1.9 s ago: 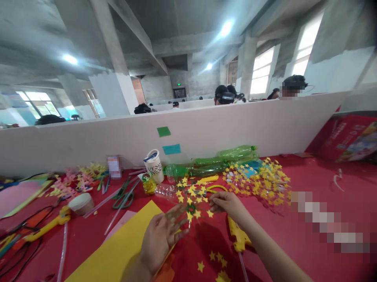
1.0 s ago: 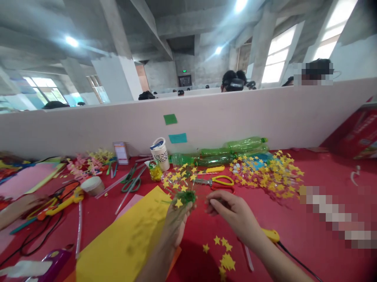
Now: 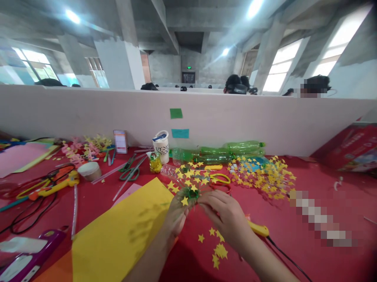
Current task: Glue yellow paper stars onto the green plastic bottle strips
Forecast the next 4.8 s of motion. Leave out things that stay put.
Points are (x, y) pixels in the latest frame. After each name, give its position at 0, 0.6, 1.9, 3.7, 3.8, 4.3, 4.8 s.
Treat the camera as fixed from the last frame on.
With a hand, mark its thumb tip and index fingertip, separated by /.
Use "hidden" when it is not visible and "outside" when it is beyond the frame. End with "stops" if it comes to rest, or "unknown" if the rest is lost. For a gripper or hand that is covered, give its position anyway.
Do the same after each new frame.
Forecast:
left hand: (192, 200)/(188, 191) (197, 204)/(194, 195) (195, 200)/(194, 199) unknown
right hand: (204, 205)/(196, 206) (207, 203)/(202, 192) (204, 205)/(197, 202) (205, 209)/(198, 205) (212, 210)/(203, 200) (214, 208)/(208, 209) (214, 207)/(204, 207)

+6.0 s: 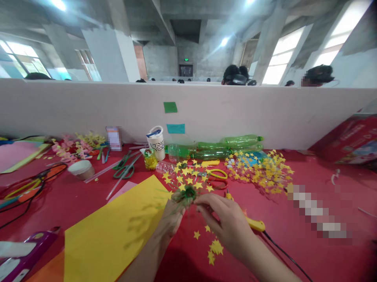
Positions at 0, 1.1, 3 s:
left hand: (190, 198)/(188, 195) (191, 198)/(187, 195) (190, 201)/(185, 202)
right hand: (202, 208)/(194, 206) (201, 207)/(197, 208) (205, 205)/(207, 213)

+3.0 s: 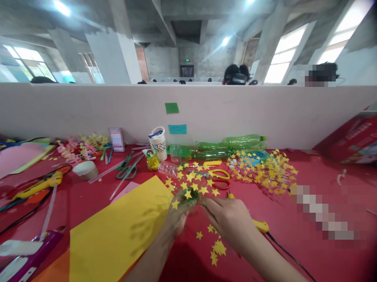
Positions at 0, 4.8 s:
green plastic bottle top with star-tipped strips: (191, 189) (200, 195)
left hand: (192, 201)/(187, 203) (195, 202)/(192, 195)
right hand: (208, 205)/(209, 213) (214, 183)/(212, 185)

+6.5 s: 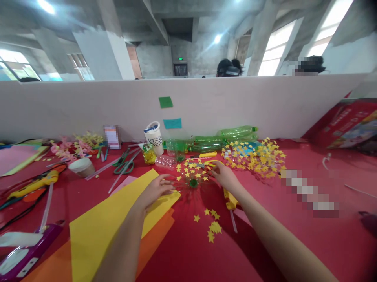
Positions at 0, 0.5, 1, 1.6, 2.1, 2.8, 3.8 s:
yellow hot glue gun: (230, 199) (230, 199) (230, 199) (230, 199) (230, 199) (229, 197) (224, 210)
yellow paper star: (207, 211) hidden hidden (207, 213) (205, 216) (193, 198) (191, 194)
left hand: (175, 186)/(173, 177) (190, 197)/(186, 206) (204, 221)/(202, 227) (207, 214)/(206, 220) (204, 216)/(204, 223) (190, 200)/(190, 206) (190, 196)/(190, 200)
right hand: (213, 171)/(211, 164) (212, 214)/(210, 217) (211, 218)/(211, 219) (210, 214)/(207, 217) (211, 218)/(208, 221) (245, 205)/(238, 201) (220, 217)/(216, 209)

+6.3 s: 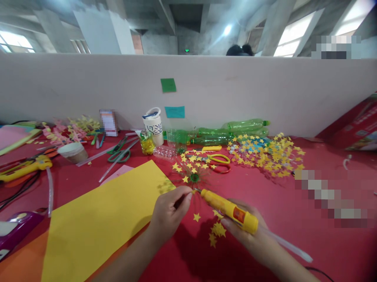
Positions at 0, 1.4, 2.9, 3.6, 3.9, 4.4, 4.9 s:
yellow paper star: (194, 191) (202, 195) (200, 181) (200, 182) (199, 182) stops
left hand: (190, 196)/(192, 198) (197, 199)/(199, 201) (200, 210)/(203, 187) (199, 208)/(203, 186) unknown

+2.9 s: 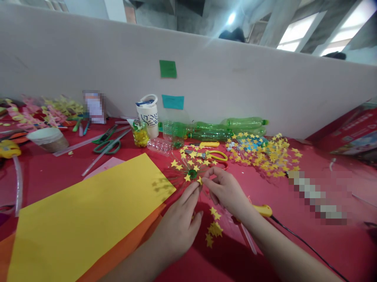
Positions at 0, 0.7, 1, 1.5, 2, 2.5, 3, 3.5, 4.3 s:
yellow hot glue gun: (258, 210) (258, 210) (258, 210) (258, 210) (258, 210) (258, 210) (258, 210) (258, 210) (240, 203)
yellow paper star: (217, 216) (217, 216) (217, 216) (217, 216) (217, 216) (217, 216) (216, 216) (212, 218) (195, 202)
right hand: (204, 179)/(206, 182) (203, 179)/(207, 182) (202, 178)/(206, 181) (206, 173)/(208, 177) (220, 166)/(222, 174) (224, 213)/(224, 215) (228, 221)/(223, 225) (219, 220)/(213, 223) (255, 210)/(243, 203)

